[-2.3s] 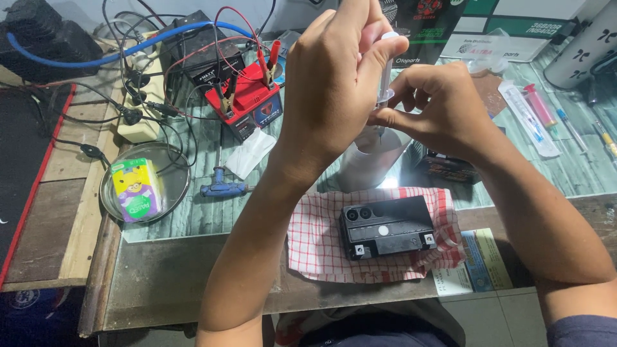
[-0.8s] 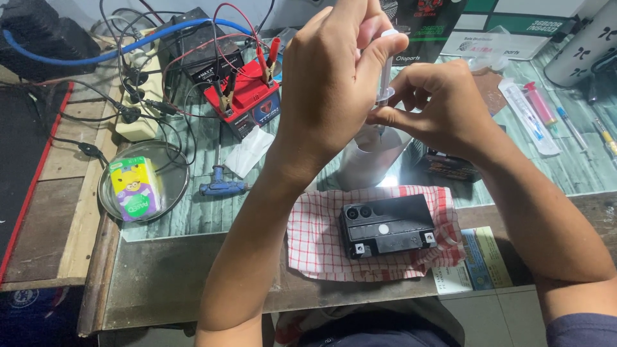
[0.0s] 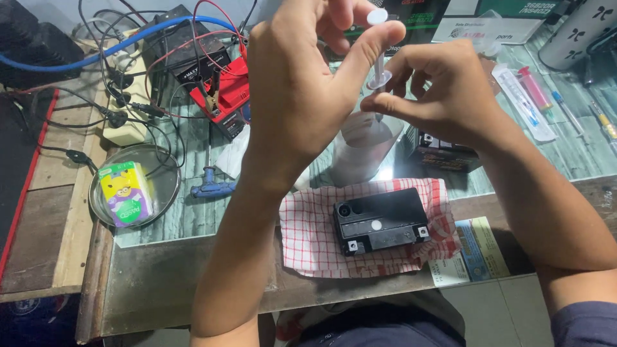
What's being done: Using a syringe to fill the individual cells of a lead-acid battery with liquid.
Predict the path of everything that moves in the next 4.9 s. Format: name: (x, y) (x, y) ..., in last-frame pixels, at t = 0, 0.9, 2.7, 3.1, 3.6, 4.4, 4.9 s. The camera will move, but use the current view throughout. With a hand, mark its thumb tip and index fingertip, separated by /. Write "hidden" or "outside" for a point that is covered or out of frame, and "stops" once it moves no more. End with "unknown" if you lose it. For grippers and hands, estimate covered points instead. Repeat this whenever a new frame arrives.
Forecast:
clear syringe with blue needle hub: (379, 77) (489, 59) (469, 296) (468, 295) (467, 297) (470, 301) (470, 303)
left hand: (396, 27)/(350, 30) (350, 112)/(341, 124) (372, 240)/(357, 188) (372, 239)/(358, 187) (371, 240)/(359, 189) (372, 232)/(362, 193) (371, 225)/(362, 192)
right hand: (364, 104)/(397, 96) (459, 75)/(508, 51) (492, 305)/(488, 304) (493, 269)/(492, 281) (495, 249)/(493, 266) (480, 300)/(495, 303) (479, 304)/(498, 305)

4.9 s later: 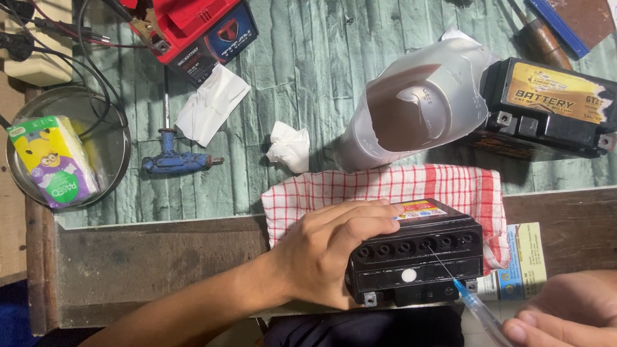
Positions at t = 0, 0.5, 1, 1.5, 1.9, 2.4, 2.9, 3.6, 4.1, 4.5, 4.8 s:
left hand: (398, 280)/(390, 224) (397, 285)/(389, 225) (396, 283)/(390, 225) (398, 295)/(388, 223) stops
right hand: (503, 330)/(526, 334) (504, 330)/(525, 327) (511, 328)/(520, 331) (514, 333)/(521, 315) (519, 336)/(522, 324) (521, 342)/(517, 337) (525, 317)/(523, 309) (532, 282)/(530, 306) (520, 335)/(517, 322) (519, 345)/(509, 333) (522, 320)/(516, 317)

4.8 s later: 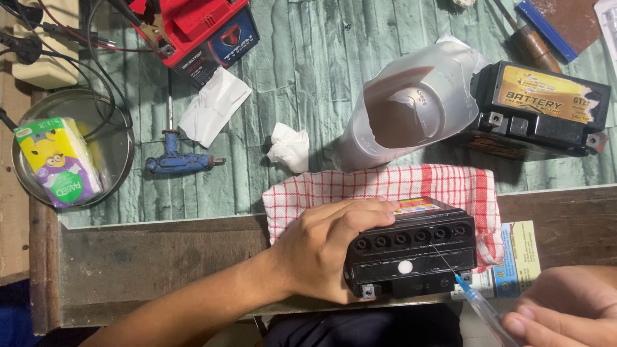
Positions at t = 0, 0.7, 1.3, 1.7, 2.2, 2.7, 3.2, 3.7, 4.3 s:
right hand: (519, 317)/(512, 313) (535, 283)/(531, 309) (528, 328)/(524, 307) (522, 338)/(515, 321) (524, 318)/(522, 305) (528, 309)/(530, 296) (523, 339)/(513, 314) (520, 338)/(513, 313) (525, 330)/(513, 320)

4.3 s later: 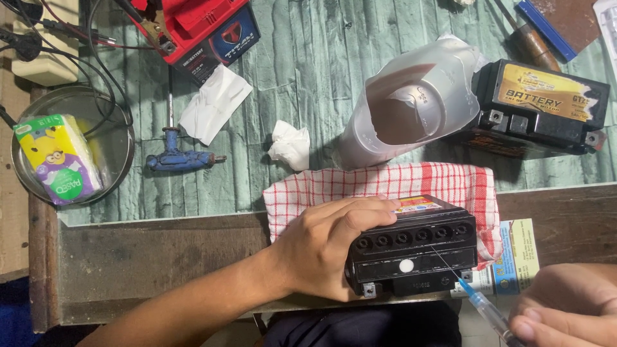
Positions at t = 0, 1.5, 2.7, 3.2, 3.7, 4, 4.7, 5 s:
right hand: (521, 328)/(510, 319) (506, 324)/outside (524, 331)/(515, 290) (519, 335)/(512, 302) (517, 337)/(512, 305) (513, 331)/(512, 297) (511, 317)/(526, 314) (508, 281)/(537, 313)

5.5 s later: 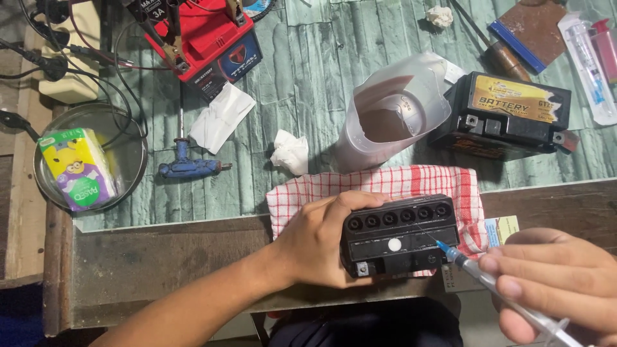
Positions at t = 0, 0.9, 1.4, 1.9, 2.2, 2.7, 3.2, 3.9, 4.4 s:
clear syringe with blue needle hub: (516, 303) (523, 199) (452, 183) (437, 176) (439, 169) (447, 167) (457, 154) (459, 163) (451, 170)
left hand: (385, 271)/(376, 201) (376, 273)/(377, 199) (382, 287)/(384, 203) (405, 290)/(390, 210) (505, 259)/(508, 216) (539, 241)/(549, 225) (580, 248)/(583, 229) outside (378, 220)/(380, 161)
right hand: (505, 330)/(504, 283) (527, 218)/(601, 205) (466, 208)/(513, 191) (470, 210)/(482, 177) (489, 223)/(467, 207) (482, 209)/(470, 205) (475, 210)/(460, 209) (469, 217)/(456, 207) outside/(524, 142)

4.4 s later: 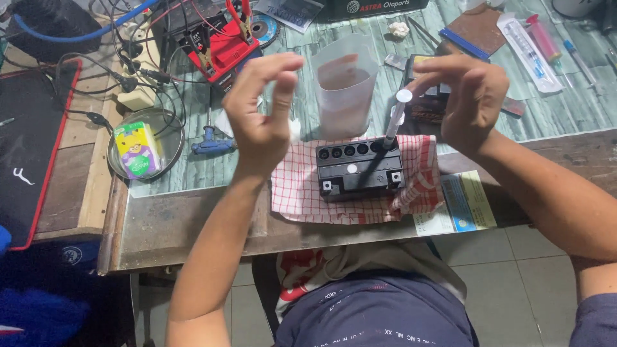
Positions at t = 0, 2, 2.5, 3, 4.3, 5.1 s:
clear syringe with blue needle hub: (396, 119) (396, 119) (396, 119) (402, 111) (403, 137) (397, 129)
left hand: (290, 78)/(303, 67) (314, 128)/(309, 133) (317, 131)/(310, 136) (336, 142)/(344, 139) (384, 137)/(387, 126) (386, 132)/(387, 124)

